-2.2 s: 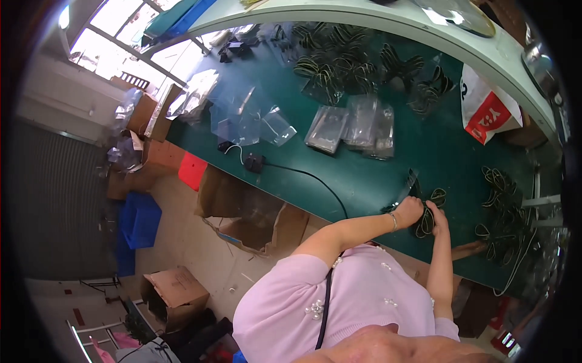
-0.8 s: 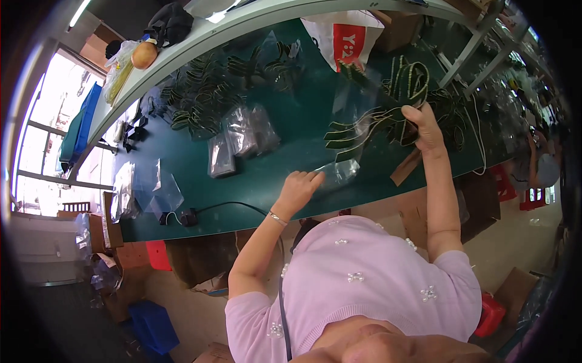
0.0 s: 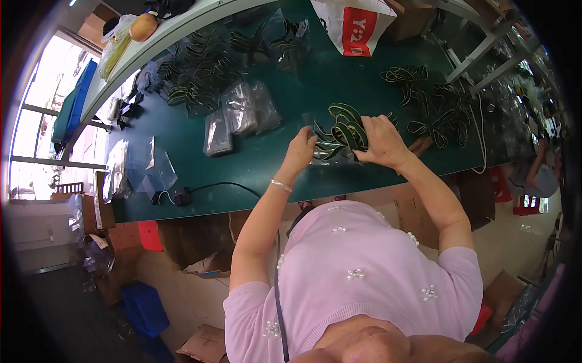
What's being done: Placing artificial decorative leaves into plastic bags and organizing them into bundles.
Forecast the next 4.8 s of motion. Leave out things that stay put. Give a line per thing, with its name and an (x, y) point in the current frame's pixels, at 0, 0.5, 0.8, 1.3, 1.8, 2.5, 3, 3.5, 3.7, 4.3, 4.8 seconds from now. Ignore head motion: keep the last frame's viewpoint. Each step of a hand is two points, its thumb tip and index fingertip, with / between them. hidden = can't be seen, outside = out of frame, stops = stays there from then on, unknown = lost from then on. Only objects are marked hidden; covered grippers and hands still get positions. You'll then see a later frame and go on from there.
bundle of green gold-edged ribbon bows: (350, 132) (353, 131) (349, 125) (325, 127) (323, 126) (332, 128) (316, 120) (316, 121) (315, 120) (324, 122) (322, 121)
large clear plastic bag: (329, 154) (330, 150) (330, 148) (329, 150) (317, 143) (330, 138) (317, 129) (316, 129) (315, 127) (322, 129) (318, 125)
flat wooden stick: (419, 146) (419, 146) (419, 146) (419, 146) (419, 146) (419, 146) (419, 146) (417, 159) (423, 164) (362, 113) (333, 130)
left hand: (316, 136)/(310, 129) (315, 137)/(306, 124) (317, 139)/(314, 131) (299, 136)/(291, 123) (313, 146)/(316, 107) (317, 152)/(316, 126) (310, 144)/(301, 120) (311, 145)/(300, 124) (309, 144)/(299, 124) (312, 140)/(307, 129) (313, 134)/(309, 127)
right hand: (359, 151)/(363, 126) (357, 149)/(362, 128) (356, 144)/(357, 123) (333, 143)/(326, 121) (325, 144)/(311, 120) (353, 112)/(356, 118) (405, 185)/(403, 158) (399, 186)/(392, 175) (397, 183)/(395, 174) (399, 85)/(387, 77) (353, 111)/(347, 106)

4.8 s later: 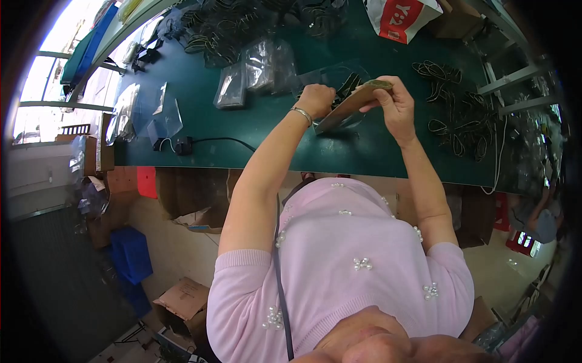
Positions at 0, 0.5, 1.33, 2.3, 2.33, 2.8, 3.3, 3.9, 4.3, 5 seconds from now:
bundle of green gold-edged ribbon bows: (341, 95) (356, 105) (344, 109) (346, 41) (346, 38) (333, 17) outside stops
large clear plastic bag: (336, 98) (354, 106) (341, 114) (343, 43) (343, 40) (332, 19) (316, 1) stops
flat wooden stick: (353, 104) (361, 65) (321, 67) (397, 116) (397, 121) (367, 60) (333, 36) (355, 49) (422, 189) (425, 154)
left hand: (329, 106)/(327, 99) (350, 115)/(348, 109) (356, 119)/(355, 113) (342, 54)/(342, 50) (341, 47)/(340, 45) (343, 21)/(333, 11) (312, 44)/(314, 37) (257, 142)/(259, 134) (280, 141)/(283, 134) (256, 124)/(256, 119)
right hand: (377, 91)/(372, 84) (444, 41)/(430, 32) (363, 48)/(368, 39) (435, 161)/(434, 165) (426, 168)/(425, 171) (369, 122)/(372, 110) (352, 80)/(352, 69) (356, 70)/(355, 70) (416, 230)/(413, 228) (420, 163)/(415, 166)

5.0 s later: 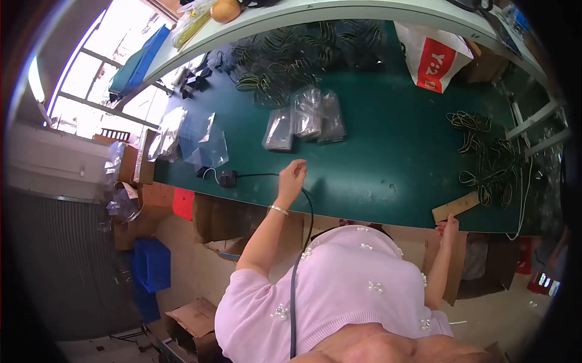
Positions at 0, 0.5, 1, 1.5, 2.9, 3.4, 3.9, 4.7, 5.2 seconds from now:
small clear plastic bag: hidden (306, 110) (306, 110) (279, 90) (355, 173) (353, 172) (352, 170) (357, 168) (358, 166)
green gold-edged ribbon bow: hidden hidden hidden hidden (413, 177) (402, 177) (396, 175) (395, 168) (393, 167)
left hand: (305, 169)/(306, 164) (298, 117)/(297, 119) (320, 118)/(320, 118) (281, 105)/(281, 108) (358, 168)/(359, 158) (356, 167)/(358, 156) (355, 164)/(356, 153) (352, 182)/(345, 166) (355, 182)/(352, 161)
right hand: (452, 214)/(447, 217) (444, 221)/(444, 222) (435, 225)/(435, 226) (438, 223)/(440, 222) (400, 166)/(402, 158) (381, 167)/(378, 160) (374, 165)/(371, 158) (370, 178)/(374, 169) (368, 185)/(372, 181)

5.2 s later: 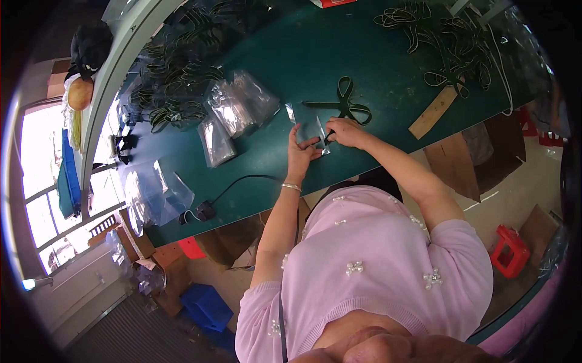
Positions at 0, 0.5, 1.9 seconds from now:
green gold-edged ribbon bow: (344, 107) (344, 112) (341, 119)
left hand: (314, 148)/(298, 127) (315, 149)/(302, 129) (299, 123)/(293, 122)
right hand: (329, 141)/(331, 134) (338, 119)/(336, 100) (379, 85)/(380, 83)

